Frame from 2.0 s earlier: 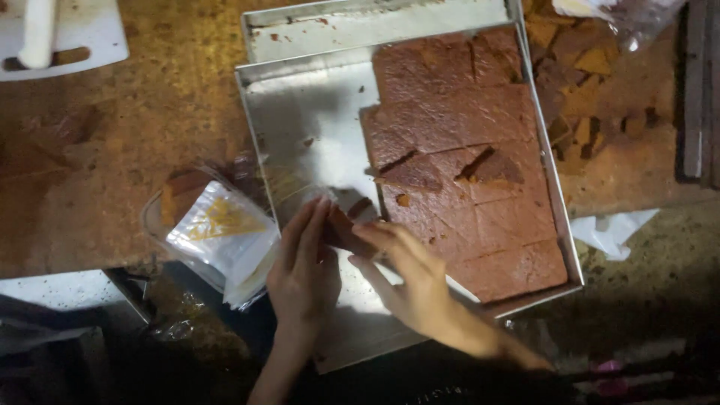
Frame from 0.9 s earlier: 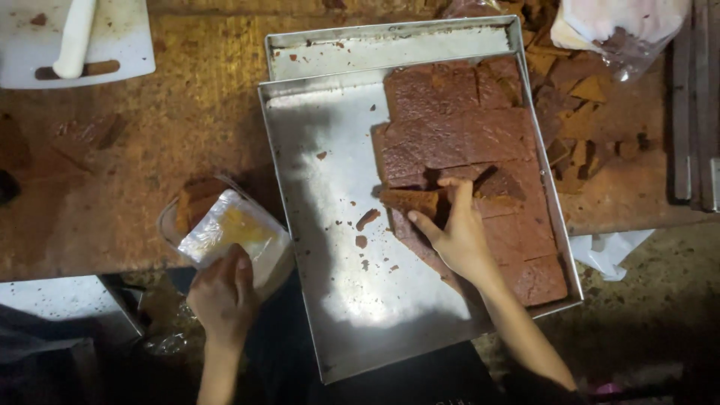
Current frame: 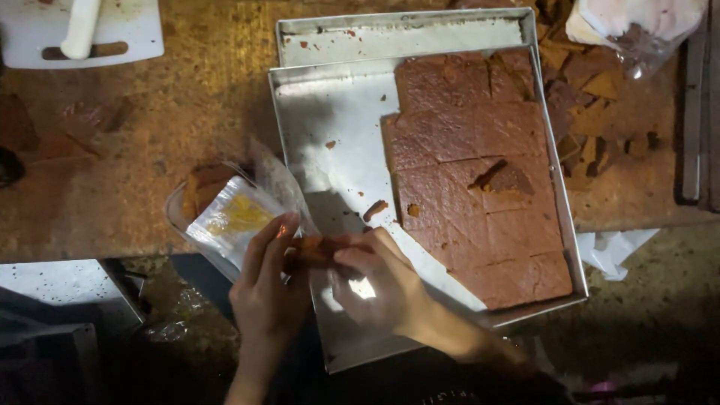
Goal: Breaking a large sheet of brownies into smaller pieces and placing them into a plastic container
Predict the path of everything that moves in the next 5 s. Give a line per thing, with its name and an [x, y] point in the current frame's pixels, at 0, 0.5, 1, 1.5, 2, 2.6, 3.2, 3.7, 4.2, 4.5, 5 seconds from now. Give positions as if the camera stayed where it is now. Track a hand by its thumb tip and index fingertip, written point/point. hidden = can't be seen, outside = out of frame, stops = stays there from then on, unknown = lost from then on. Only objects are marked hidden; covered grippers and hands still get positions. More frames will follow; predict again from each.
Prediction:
triangular brownie piece: [321, 249] [349, 225] hidden hidden hidden hidden hidden hidden hidden hidden hidden
triangular brownie piece: [503, 180] [503, 180] [503, 180] [499, 196] [340, 249] [348, 214] hidden hidden hidden hidden hidden
triangular brownie piece: [416, 90] [416, 90] [416, 90] [416, 90] [416, 90] [416, 90] hidden hidden hidden [411, 104] [366, 146]
triangular brownie piece: [432, 72] [432, 72] [432, 72] [432, 72] [432, 72] [432, 72] hidden hidden hidden [429, 86] [387, 138]
clear plastic wrapper: [279, 197] [315, 187] hidden hidden hidden hidden hidden hidden hidden hidden hidden
clear plastic wrapper: hidden [238, 221] [238, 221] [242, 224] [266, 211] [347, 219] hidden hidden hidden hidden hidden
left hand: [288, 254]/[296, 221] [349, 237]/[343, 209] [284, 241]/[288, 227] [255, 251]/[249, 253] [280, 252]/[295, 222] [386, 300]/[399, 278] [288, 267]/[285, 241] [260, 258]/[260, 254] [256, 251]/[263, 247] [257, 246]/[268, 253] [259, 244]/[263, 236]
right hand: [333, 273]/[343, 255] [357, 251]/[361, 242] [547, 124]/[617, 70] [491, 209]/[524, 183] [369, 271]/[387, 243] [406, 247]/[379, 205] [428, 83]/[443, 38] [388, 77]/[432, 49] [401, 81]/[433, 48] [406, 76]/[426, 58] [389, 177]/[408, 148]

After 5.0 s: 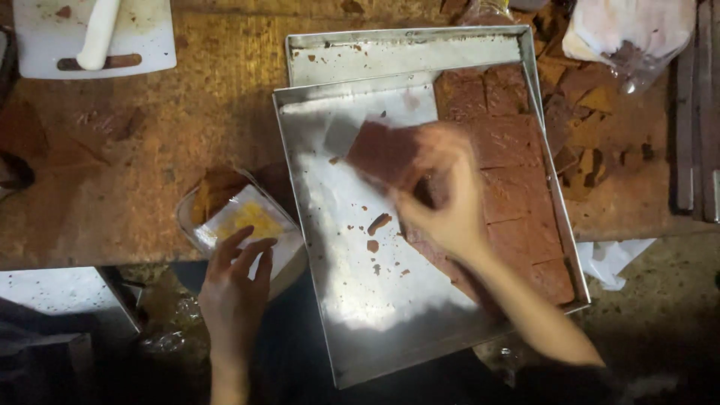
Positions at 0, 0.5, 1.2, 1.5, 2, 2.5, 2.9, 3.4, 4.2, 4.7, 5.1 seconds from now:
triangular brownie piece: [377, 155] [366, 214] [326, 241] [357, 211] hidden hidden hidden hidden hidden hidden hidden
triangular brownie piece: [399, 149] [346, 219] [330, 234] [318, 246] [318, 246] [355, 219] [372, 205] [385, 225] [313, 255] [369, 215] hidden
clear plastic wrapper: [248, 223] [249, 225] [273, 217] [352, 223] hidden hidden hidden hidden hidden hidden hidden
clear plastic wrapper: hidden hidden hidden [240, 233] [240, 233] [242, 228] [248, 233] [250, 228] [283, 200] [363, 223] hidden
left hand: [267, 252]/[271, 243] [268, 259]/[280, 237] [322, 232]/[316, 203] [376, 300]/[372, 286] [293, 263]/[272, 241] [273, 269]/[263, 253] [278, 278]/[281, 258] [252, 259]/[255, 239] [313, 248]/[297, 208] [385, 295]/[399, 256] [293, 272]/[291, 254]
right hand: [397, 186]/[417, 157] [367, 239]/[379, 222] [353, 274]/[337, 241] [395, 245]/[396, 226] [407, 184]/[430, 133] [371, 226]/[368, 195] [394, 216]/[395, 203] [388, 245]/[402, 229] [333, 279]/[324, 269] [401, 240]/[366, 204] [441, 101]/[473, 79]

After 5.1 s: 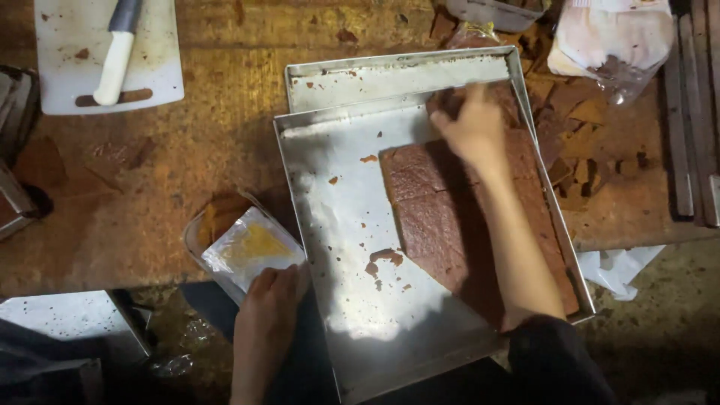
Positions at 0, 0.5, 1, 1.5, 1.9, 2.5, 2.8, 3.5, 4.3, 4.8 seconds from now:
triangular brownie piece: [447, 114] [450, 104] [445, 202] [455, 203] [357, 253] [396, 239] hidden hidden hidden hidden
triangular brownie piece: [461, 99] [465, 94] [452, 189] [463, 203] [459, 206] [459, 206] [456, 213] [428, 192] [358, 235] [349, 325]
clear plastic wrapper: [253, 247] [253, 246] [255, 246] [258, 246] [312, 210] [396, 250] hidden hidden hidden hidden
clear plastic wrapper: hidden hidden hidden hidden hidden [257, 247] [257, 247] [259, 243] [331, 217] [357, 322]
left hand: [298, 288]/[296, 269] [277, 275]/[273, 271] [277, 279]/[278, 280] [266, 276]/[286, 254] [323, 257]/[329, 222] [386, 314]/[395, 290] [300, 286]/[295, 278] [277, 284]/[291, 278] [374, 258]/[372, 233] [411, 365]/[437, 333]
right hand: [436, 119]/[465, 97] [427, 113]/[474, 89] [435, 215]/[445, 184] [458, 232]/[466, 201] [348, 280]/[361, 245] [425, 247]/[398, 246] [453, 196]/[495, 156] [450, 205]/[450, 180] [372, 264]/[368, 259] [403, 307]/[360, 300]

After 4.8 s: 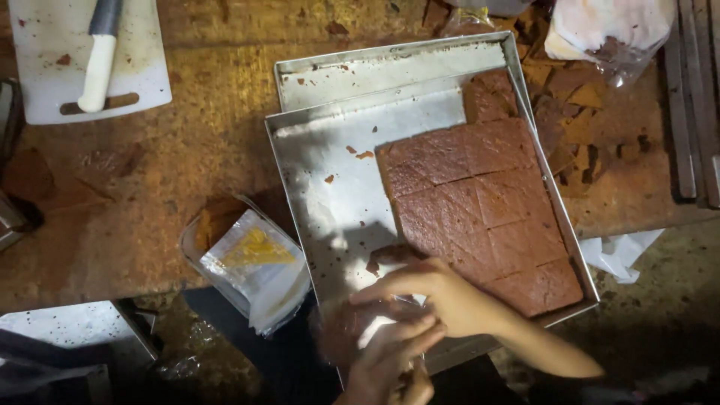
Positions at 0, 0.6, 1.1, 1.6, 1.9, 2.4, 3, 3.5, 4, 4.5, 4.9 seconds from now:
triangular brownie piece: [347, 330] [363, 23] [349, 23] stops
triangular brownie piece: [483, 104] [476, 94] [472, 90] [505, 91] [455, 191] [496, 141] [437, 185] [423, 179] [435, 180] [369, 238] [400, 218]
triangular brownie piece: [497, 85] [494, 79] [492, 75] [527, 84] [478, 185] [482, 176] stops
clear plastic wrapper: [354, 328] [364, 23] stops
clear plastic wrapper: [254, 254] [254, 254] [253, 247] [255, 250] [258, 249] [255, 249] [258, 246] [260, 250] [254, 252] [346, 191] [407, 225]
left hand: [414, 363]/[438, 331] [306, 278]/[302, 280] [270, 282]/[272, 275] [276, 289]/[266, 279] [281, 282]/[273, 272] [262, 287]/[262, 260] [259, 291]/[271, 286] [256, 281]/[264, 274] [286, 278]/[297, 251] [358, 238]/[358, 201] [422, 313]/[436, 289]
right hand: [403, 305]/[358, 302] [462, 97]/[504, 68] [455, 100]/[500, 64] [493, 110]/[512, 66] [454, 211]/[449, 159] [500, 142]/[509, 122] [427, 208]/[440, 169] [465, 169]/[469, 156] [441, 186]/[444, 167] [380, 273]/[384, 255] [408, 239]/[427, 207]

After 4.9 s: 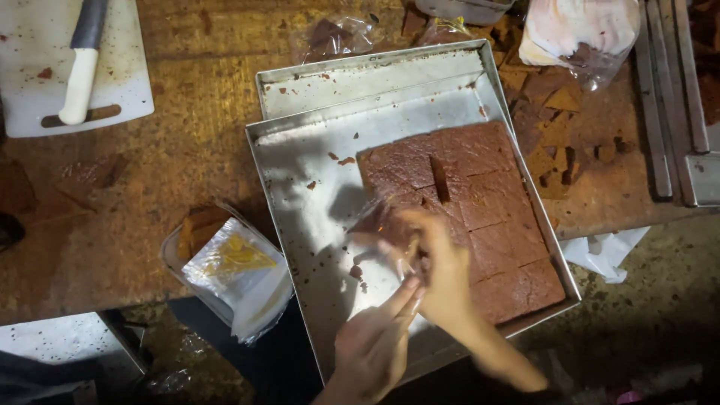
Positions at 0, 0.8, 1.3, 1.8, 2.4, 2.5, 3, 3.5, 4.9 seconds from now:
triangular brownie piece: [441, 178] [448, 175] [410, 202] [369, 242] [329, 253] [345, 221] hidden hidden hidden
clear plastic wrapper: [236, 261] [233, 256] [234, 260] [236, 257] [293, 231] [340, 235] hidden hidden hidden
left hand: [404, 319]/[417, 294] [264, 271]/[250, 288] [240, 293]/[242, 287] [244, 292]/[260, 280] [322, 266]/[318, 240] [350, 321]/[350, 324] [280, 303]/[279, 286] [249, 294]/[247, 295] [264, 267]/[271, 253]
right hand: [386, 245]/[404, 213] [432, 200]/[451, 184] [406, 213]/[423, 195] [393, 264]/[397, 239] [333, 283]/[326, 274] [362, 251]/[367, 228] [349, 157]/[364, 120] [370, 172]/[386, 157] [409, 200]/[407, 191]

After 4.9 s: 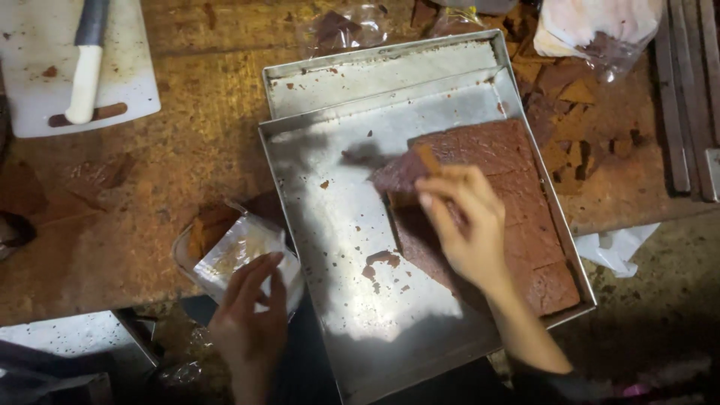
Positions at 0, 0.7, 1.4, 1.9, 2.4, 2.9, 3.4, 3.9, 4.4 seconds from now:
triangular brownie piece: [403, 172] [354, 247] [368, 233] hidden hidden hidden hidden hidden hidden
triangular brownie piece: [411, 191] [411, 191] [411, 191] [394, 187] [407, 206] [310, 286] [340, 242] hidden hidden
triangular brownie piece: hidden hidden hidden hidden hidden [409, 238] [416, 236] [422, 236] [426, 235]
clear plastic wrapper: [245, 256] [284, 209] [376, 245] hidden hidden hidden hidden hidden hidden
clear plastic wrapper: hidden hidden [246, 266] [244, 267] [245, 265] [232, 264] [330, 256] hidden hidden
left hand: [275, 269]/[282, 255] [322, 248]/[336, 214] [429, 313]/[435, 292] [292, 300]/[275, 317] [261, 305]/[262, 296] [281, 282]/[283, 255] [388, 322]/[393, 285] [290, 293]/[281, 303] [284, 295]/[274, 287]
right hand: [423, 201]/[420, 191] [382, 273]/[374, 257] [412, 256]/[394, 222] [409, 185]/[422, 147] [398, 224]/[416, 174] [326, 312]/[323, 298] [396, 258]/[373, 226] [366, 227]/[378, 185] [413, 241]/[423, 216]

